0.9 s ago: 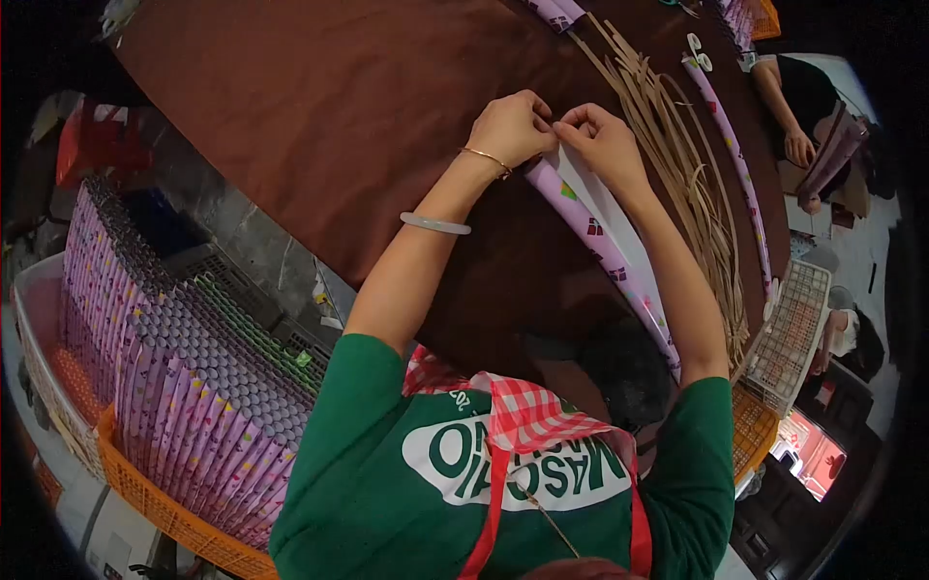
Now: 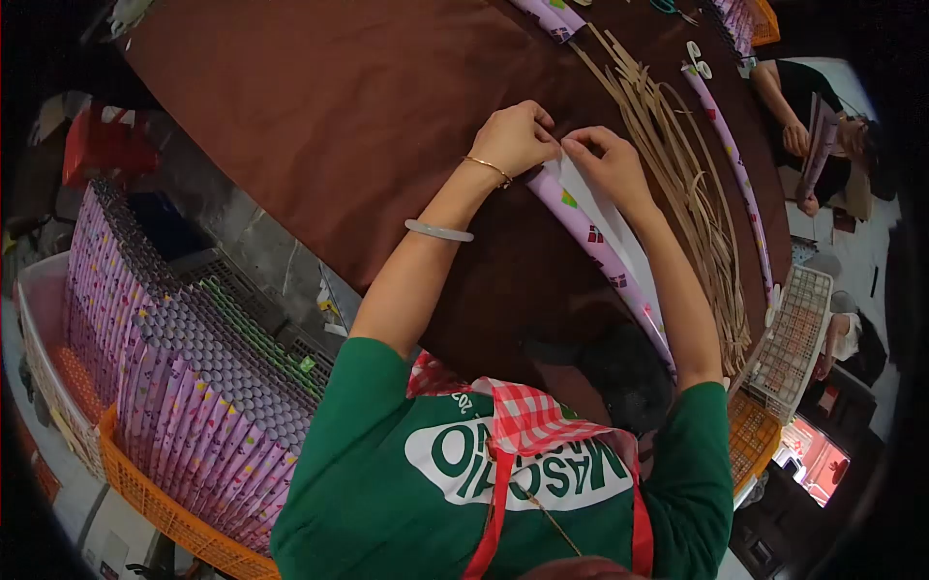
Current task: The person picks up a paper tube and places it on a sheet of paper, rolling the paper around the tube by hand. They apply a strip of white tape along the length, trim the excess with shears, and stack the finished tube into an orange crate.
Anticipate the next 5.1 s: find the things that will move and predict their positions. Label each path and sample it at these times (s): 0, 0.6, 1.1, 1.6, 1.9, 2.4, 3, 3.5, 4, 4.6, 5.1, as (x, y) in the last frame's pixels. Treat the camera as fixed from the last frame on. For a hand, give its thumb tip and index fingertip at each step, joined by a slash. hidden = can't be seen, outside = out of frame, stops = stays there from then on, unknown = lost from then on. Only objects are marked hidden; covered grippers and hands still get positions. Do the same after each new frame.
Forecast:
purple patterned wrapping paper roll: (615, 267) (632, 284) (643, 305) (655, 316) (658, 304) (634, 314) (634, 312) (637, 311) (645, 315) stops
long brown paper strip: hidden hidden hidden hidden hidden hidden hidden (694, 266) (782, 281) (840, 369) (736, 331)
left hand: (554, 150)/(542, 125) (555, 138)/(555, 116) (580, 244)/(606, 226) (591, 228)/(618, 220) (610, 213)/(637, 213) (581, 232)/(617, 227) (583, 247)/(619, 234) (601, 278)/(638, 253) (758, 288)/(776, 269) (834, 331)/(839, 319) (649, 122)/(614, 111)
right hand: (569, 146)/(570, 139) (693, 309)/(694, 297) (680, 394)/(694, 384) (681, 389)/(694, 382) (682, 376)/(698, 373) (666, 393)/(680, 387) (677, 393)/(691, 384) (707, 302)/(713, 303) (789, 303)/(787, 298) (836, 407)/(838, 394) (751, 413)/(744, 414)

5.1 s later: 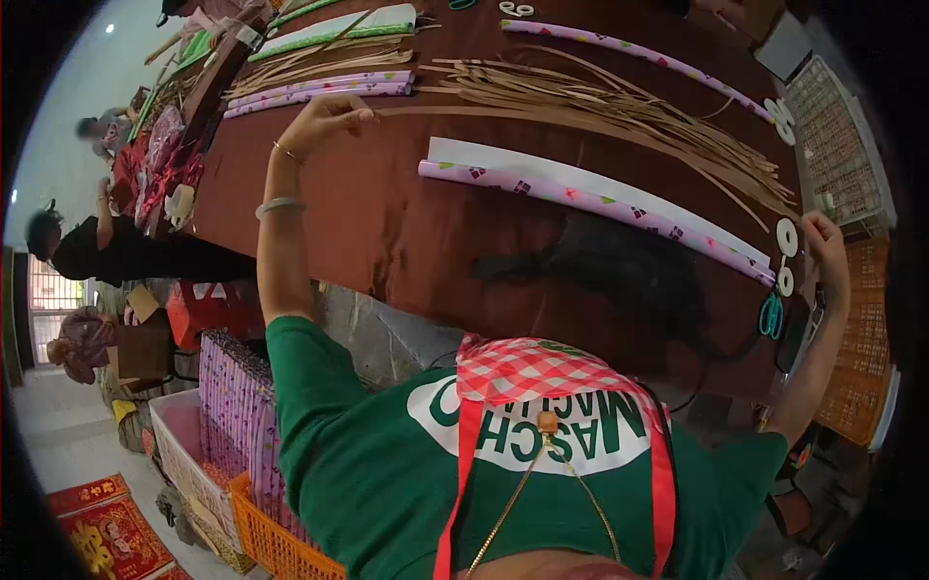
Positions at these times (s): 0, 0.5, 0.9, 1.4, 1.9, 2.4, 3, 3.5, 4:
long brown paper strip: (617, 135) (624, 164) (645, 176) (642, 204) (637, 210) (622, 205) (601, 200) (604, 198) (611, 199)
left hand: (370, 111)/(368, 121) (404, 130)/(409, 134) (416, 127)/(421, 132) (418, 143)/(415, 147) (419, 154)/(421, 155) (426, 152)/(422, 154) stops
right hand: (806, 220)/(804, 230) (792, 244)/(789, 249) (796, 248)/(793, 244) (781, 270)/(780, 268) (779, 277)/(778, 278) stops

